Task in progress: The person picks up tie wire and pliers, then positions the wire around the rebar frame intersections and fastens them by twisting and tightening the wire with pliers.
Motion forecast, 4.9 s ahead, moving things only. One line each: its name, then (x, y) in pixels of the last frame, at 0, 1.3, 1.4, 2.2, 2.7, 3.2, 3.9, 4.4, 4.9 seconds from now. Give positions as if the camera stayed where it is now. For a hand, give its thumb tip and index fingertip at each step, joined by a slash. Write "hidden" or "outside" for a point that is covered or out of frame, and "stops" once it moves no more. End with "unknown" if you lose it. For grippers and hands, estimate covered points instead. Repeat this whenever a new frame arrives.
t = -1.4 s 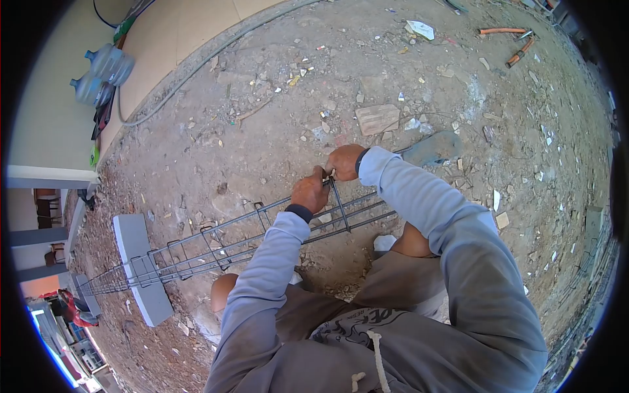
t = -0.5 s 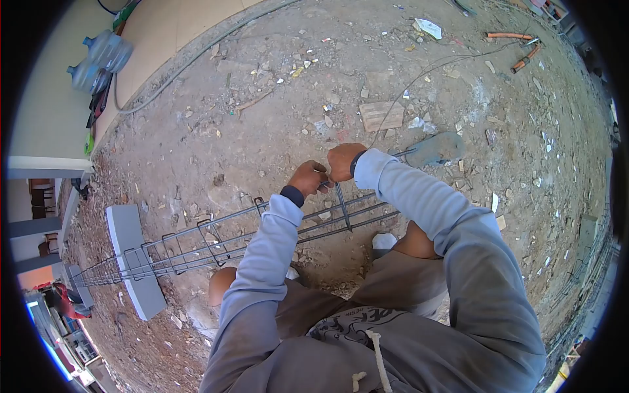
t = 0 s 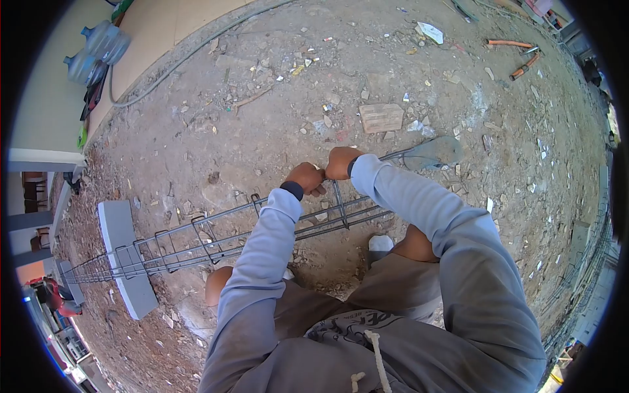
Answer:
dark metal pliers: hidden hidden hidden hidden (416, 210) (416, 210) (416, 210) (416, 210) (428, 202)
thin tie wire: (325, 174) (328, 168) (328, 169) (359, 97) (377, 111) (375, 95) (370, 100) (354, 86) (346, 98)
left hand: (326, 174)/(324, 185) (323, 168)/(320, 169) (325, 168)/(322, 167) (335, 171)/(323, 161) (335, 178)/(322, 163) (335, 177)/(324, 166) (335, 180)/(312, 159) (334, 173)/(317, 157) (330, 166)/(321, 165)
right hand: (333, 173)/(338, 170) (334, 173)/(338, 167) (335, 173)/(338, 168) (334, 153)/(329, 153) (336, 164)/(332, 163) (345, 162)/(339, 167) (325, 161)/(324, 162) (462, 171)/(463, 171) (426, 217)/(435, 205)

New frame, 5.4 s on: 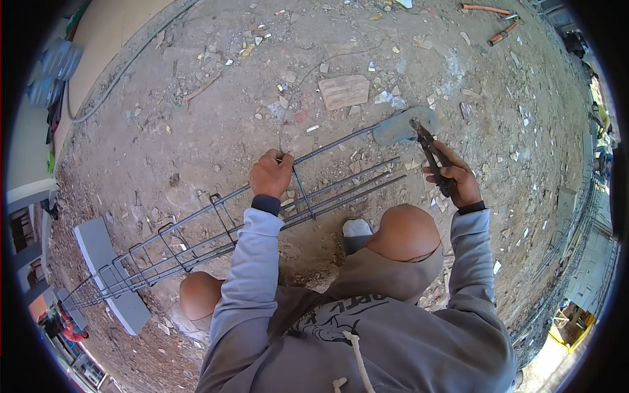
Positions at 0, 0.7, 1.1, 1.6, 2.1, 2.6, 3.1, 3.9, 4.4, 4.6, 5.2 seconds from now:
dark metal pliers: (432, 157) (400, 84) (400, 93) (392, 94) (390, 78) (304, 111) (298, 117) (276, 110) (260, 114) (262, 119) (254, 117)
thin tie wire: (300, 84) (306, 90) (313, 83) (300, 91) (300, 90) (278, 130) (276, 132) (271, 53) (243, 39) (240, 41) (189, 101)
left hand: (291, 155)/(282, 159) (294, 164)/(287, 166) (292, 165)/(286, 166) (292, 166)/(283, 162) (292, 166)/(278, 157) (292, 170)/(275, 156) (294, 172)/(276, 158) (290, 162)/(271, 151) (275, 117)/(281, 121) (282, 122)/(284, 132) (269, 113)/(278, 112)
right hand: (447, 170)/(436, 145) (433, 79)/(410, 79) (414, 90)/(409, 95) (405, 81)/(403, 88) (404, 61)/(400, 59) (301, 85)/(300, 88) (289, 88)/(290, 90) (249, 87)/(261, 96) (217, 107)/(252, 92) (227, 80)/(224, 93) (202, 105)/(251, 71)

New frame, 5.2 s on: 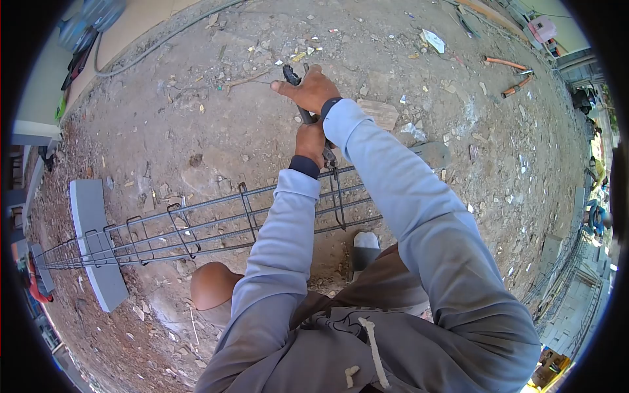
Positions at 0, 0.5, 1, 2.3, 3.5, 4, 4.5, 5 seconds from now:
dark metal pliers: (310, 116) (334, 121) (318, 115) (340, 130) (335, 125) (334, 117) (338, 127) (332, 120)
thin tie wire: (258, 82) (307, 44) (331, 46) (338, 64) (367, 53) (315, 53) (304, 81) (344, 65)
left hand: (325, 116)/(331, 117) (348, 129)/(350, 131) (332, 111)/(334, 120) (352, 132)/(351, 143) (346, 132)/(351, 137) (345, 129)/(329, 125) (352, 134)/(353, 140) (349, 139)/(341, 128)
right hand: (274, 89)/(318, 74) (322, 72)/(319, 84) (289, 85)/(321, 80) (336, 77)/(324, 89) (327, 78)/(317, 86) (311, 78)/(322, 91) (334, 79)/(331, 86) (321, 78)/(324, 92)

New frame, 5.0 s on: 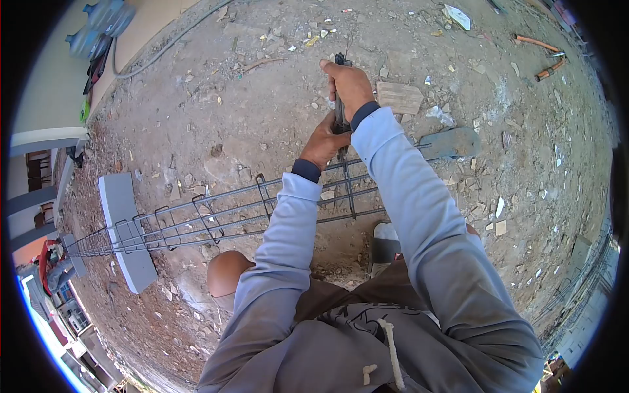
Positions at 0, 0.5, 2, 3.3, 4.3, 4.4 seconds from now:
dark metal pliers: (340, 108) (341, 113) (334, 107) (261, 237) (248, 245) (256, 239)
thin tie wire: (347, 47) (359, 50) (353, 43) (210, 171) (182, 213) (179, 227)
left hand: (358, 128)/(352, 115) (332, 127)/(333, 120) (316, 119)/(321, 114) (190, 198)/(204, 200) (183, 217)/(188, 211) (182, 230)/(184, 228)
right hand: (323, 64)/(329, 78) (333, 64)/(330, 74) (331, 59)/(329, 67) (244, 254)/(250, 239) (238, 254)/(236, 249) (250, 259)/(247, 255)

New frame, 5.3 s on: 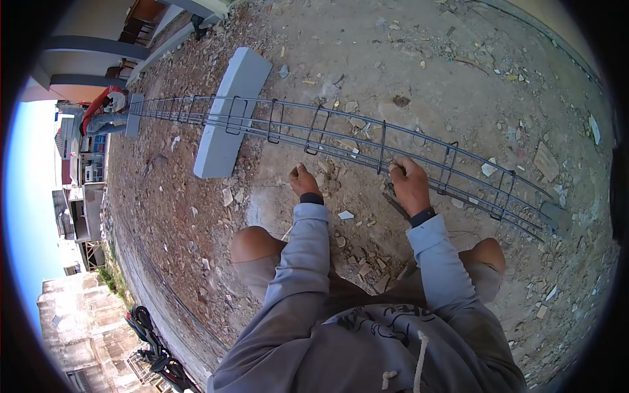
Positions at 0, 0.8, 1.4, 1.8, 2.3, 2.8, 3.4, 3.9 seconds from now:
thin tie wire: (270, 186) (254, 180) (251, 180) (252, 178) (290, 153) (350, 177) (367, 195) (380, 179)
long rebar frame: (344, 138) (322, 112) (315, 115) (314, 119) (308, 127) (351, 136) stops
left hand: (297, 164)/(301, 166) (284, 139)/(289, 138) (278, 141)/(284, 142) (279, 144)/(287, 146) (290, 148)/(297, 152) (346, 161)/(356, 157) (367, 169)/(364, 161) (379, 175)/(372, 168)
right hand: (393, 167)/(396, 169) (285, 132)/(290, 123) (282, 125)/(284, 117) (287, 120)/(289, 114) (287, 132)/(292, 127) (350, 186)/(355, 188) (372, 213)/(369, 210) (383, 193)/(382, 184)

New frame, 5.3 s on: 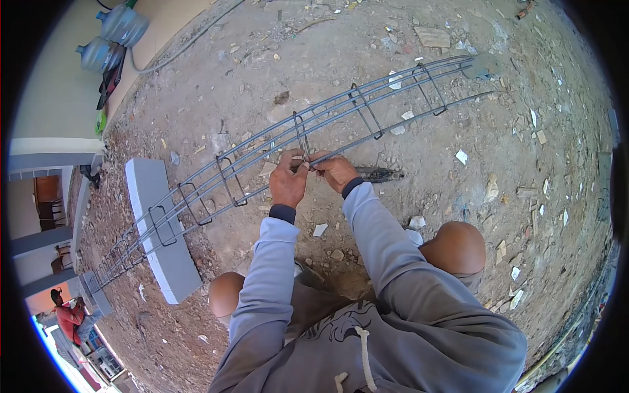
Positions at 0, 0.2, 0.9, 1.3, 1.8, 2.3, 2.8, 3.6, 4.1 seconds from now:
left hand: (305, 165)/(301, 152) (306, 165)/(303, 153) (300, 163)/(300, 151) (300, 164)/(299, 155) (300, 172)/(302, 162) (299, 168)/(304, 162) (305, 170)/(302, 164) (298, 181)/(296, 172) (302, 182)/(299, 171)
right hand: (316, 166)/(308, 158) (313, 166)/(309, 160) (311, 168)/(314, 171) (308, 171)/(313, 169) (315, 174)/(319, 170) (311, 170)/(316, 169) (310, 171)/(316, 173) (307, 173)/(316, 176) (298, 176)/(305, 176)

